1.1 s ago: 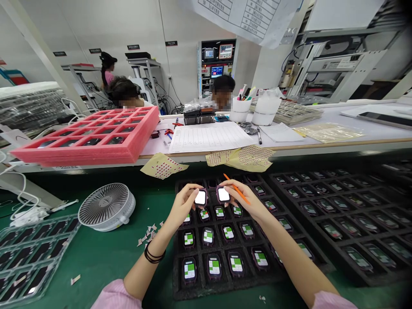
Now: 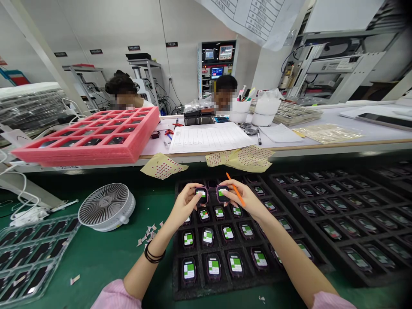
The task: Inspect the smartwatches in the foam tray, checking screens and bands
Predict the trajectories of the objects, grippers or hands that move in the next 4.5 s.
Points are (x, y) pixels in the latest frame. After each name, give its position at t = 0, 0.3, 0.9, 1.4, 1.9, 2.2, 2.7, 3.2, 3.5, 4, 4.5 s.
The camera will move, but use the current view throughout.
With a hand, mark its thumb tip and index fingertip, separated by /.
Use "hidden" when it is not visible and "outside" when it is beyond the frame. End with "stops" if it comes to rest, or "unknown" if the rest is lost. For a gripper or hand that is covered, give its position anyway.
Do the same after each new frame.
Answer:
left hand: (203, 192)/(202, 188) (199, 190)/(202, 190) (204, 194)/(203, 189) (208, 199)/(204, 190) (206, 195)/(202, 192) (201, 190)/(202, 191) (206, 199)/(204, 187) (201, 189)/(200, 188) (200, 189)/(201, 189) (204, 196)/(202, 180) (207, 201)/(201, 181)

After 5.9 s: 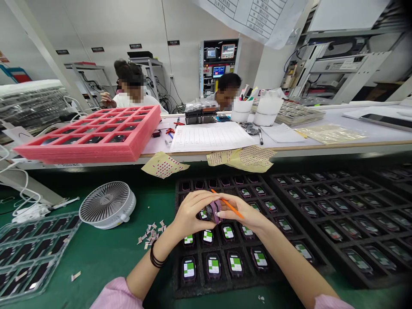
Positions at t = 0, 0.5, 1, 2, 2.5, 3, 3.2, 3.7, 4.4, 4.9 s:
orange stick tool: (227, 204) (227, 203) (263, 213) (259, 216) (255, 209) (229, 201) (232, 200) (234, 198) (237, 184) (264, 181)
purple smartwatch: (213, 211) (212, 210) (209, 207) (210, 208) (210, 207) (206, 205) (203, 204) (209, 201) (215, 191) (216, 192)
purple smartwatch: (218, 209) (218, 209) (214, 205) (215, 205) (215, 205) (213, 202) (213, 202) (220, 200) (229, 188) (232, 193)
left hand: (215, 219)/(221, 198) (216, 218)/(220, 198) (213, 217)/(215, 194) (212, 215)/(216, 195) (211, 214)/(215, 194) (215, 211)/(216, 190) (219, 213)/(214, 189) (217, 210)/(212, 190) (222, 199)/(218, 187) (234, 195)/(232, 190)
right hand: (217, 216)/(207, 199) (218, 207)/(211, 193) (254, 206)/(232, 212) (245, 209)/(228, 215) (243, 202)/(227, 208) (213, 206)/(227, 206) (217, 202)/(230, 204) (223, 195)/(230, 203) (227, 185)/(235, 188) (257, 182)/(257, 184)

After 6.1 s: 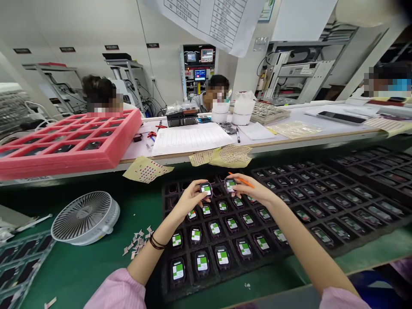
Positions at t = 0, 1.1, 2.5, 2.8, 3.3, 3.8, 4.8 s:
orange stick tool: (241, 180) (219, 185) stops
purple smartwatch: (206, 189) (191, 194) (187, 191) (187, 193) (188, 193) (188, 198) (189, 195)
purple smartwatch: (230, 185) (205, 191) stops
left hand: (210, 192)/(207, 183) (194, 190)/(196, 186) (197, 196)/(193, 184) (192, 191)/(193, 183) (190, 190)/(194, 184) (189, 189)/(195, 188) (192, 191)/(193, 187)
right hand: (232, 186)/(228, 179) (207, 190)/(205, 185) (207, 195)/(204, 185) (206, 196)/(204, 185) (207, 192)/(205, 187) (209, 185)/(206, 187) (207, 192)/(206, 185)

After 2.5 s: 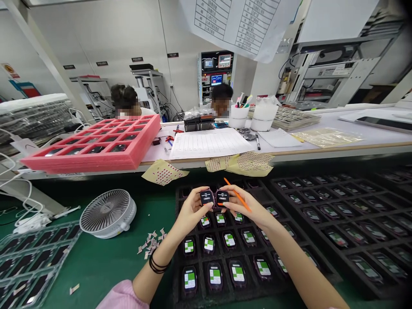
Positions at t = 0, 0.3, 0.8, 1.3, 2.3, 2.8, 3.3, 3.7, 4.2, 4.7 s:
left hand: (214, 203)/(209, 190) (208, 197)/(209, 188) (206, 195)/(210, 190) (206, 194)/(211, 194) (208, 197)/(209, 192) (212, 202)/(210, 194) (209, 197)/(207, 194) stops
right hand: (224, 203)/(221, 191) (223, 204)/(220, 192) (224, 199)/(222, 194) (227, 193)/(222, 194) (224, 199)/(222, 191) (227, 193)/(223, 193) (223, 203)/(221, 192) (225, 196)/(223, 192) stops

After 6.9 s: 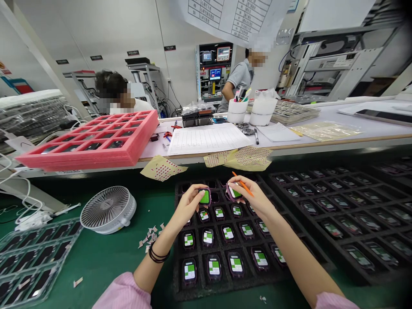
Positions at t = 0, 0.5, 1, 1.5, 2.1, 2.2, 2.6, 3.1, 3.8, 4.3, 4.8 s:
orange stick tool: (243, 184) (237, 187) (226, 199) (232, 204) (228, 201) (228, 202) (230, 200) (258, 204) (261, 209) (263, 211) (262, 216)
purple smartwatch: (205, 197) (203, 192) (211, 205) (213, 212) (213, 210) (214, 210) (213, 210) (210, 205) (211, 206) stops
purple smartwatch: (234, 192) (227, 192) (218, 202) (219, 209) (218, 206) (219, 207) (219, 207) (216, 202) (217, 204) stops
left hand: (206, 190)/(208, 188) (212, 202)/(204, 184) (214, 211)/(218, 194) (219, 219)/(220, 199) (216, 215)/(221, 196) (216, 215)/(222, 197) (215, 214)/(221, 196) (212, 212)/(215, 190) (212, 214)/(216, 191) (213, 216)/(219, 193) (213, 216)/(219, 194)
right hand: (228, 184)/(228, 185) (224, 200)/(222, 185) (215, 202)/(210, 189) (220, 211)/(208, 201) (218, 212)/(210, 198) (217, 214)/(210, 199) (223, 201)/(213, 190) (260, 191)/(237, 208) (260, 194)/(239, 212) (258, 196)/(236, 213) (254, 200)/(233, 216)

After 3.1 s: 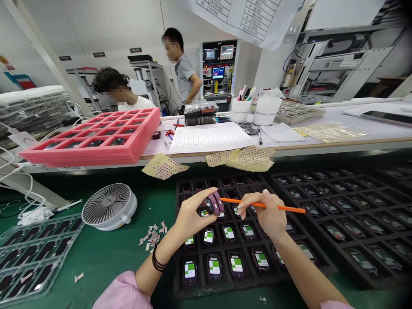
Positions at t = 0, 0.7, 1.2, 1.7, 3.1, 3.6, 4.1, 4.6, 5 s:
orange stick tool: (262, 205) (265, 210) (267, 212) (266, 217) (240, 198) (243, 196) (276, 190) (272, 183) (228, 203)
purple smartwatch: (212, 204) (213, 206) (215, 207) (215, 209) (206, 205) (203, 195) (230, 197) (247, 194) (246, 194)
purple smartwatch: (218, 202) (219, 203) (221, 204) (221, 205) (216, 203) (221, 198) (259, 192) (264, 189) (262, 192)
left hand: (214, 211)/(218, 190) (214, 213)/(218, 191) (215, 215)/(221, 193) (214, 215)/(221, 193) (223, 214)/(218, 192) (214, 203)/(203, 183) (239, 207)/(232, 191) (250, 198)/(248, 191) (194, 216)/(196, 211)
right hand: (264, 192)/(240, 209) (264, 195)/(241, 213) (261, 197)/(239, 214) (258, 201)/(236, 217) (222, 201)/(237, 204) (225, 197)/(241, 201) (260, 189)/(274, 194) (260, 184)/(270, 187) (219, 201)/(222, 209)

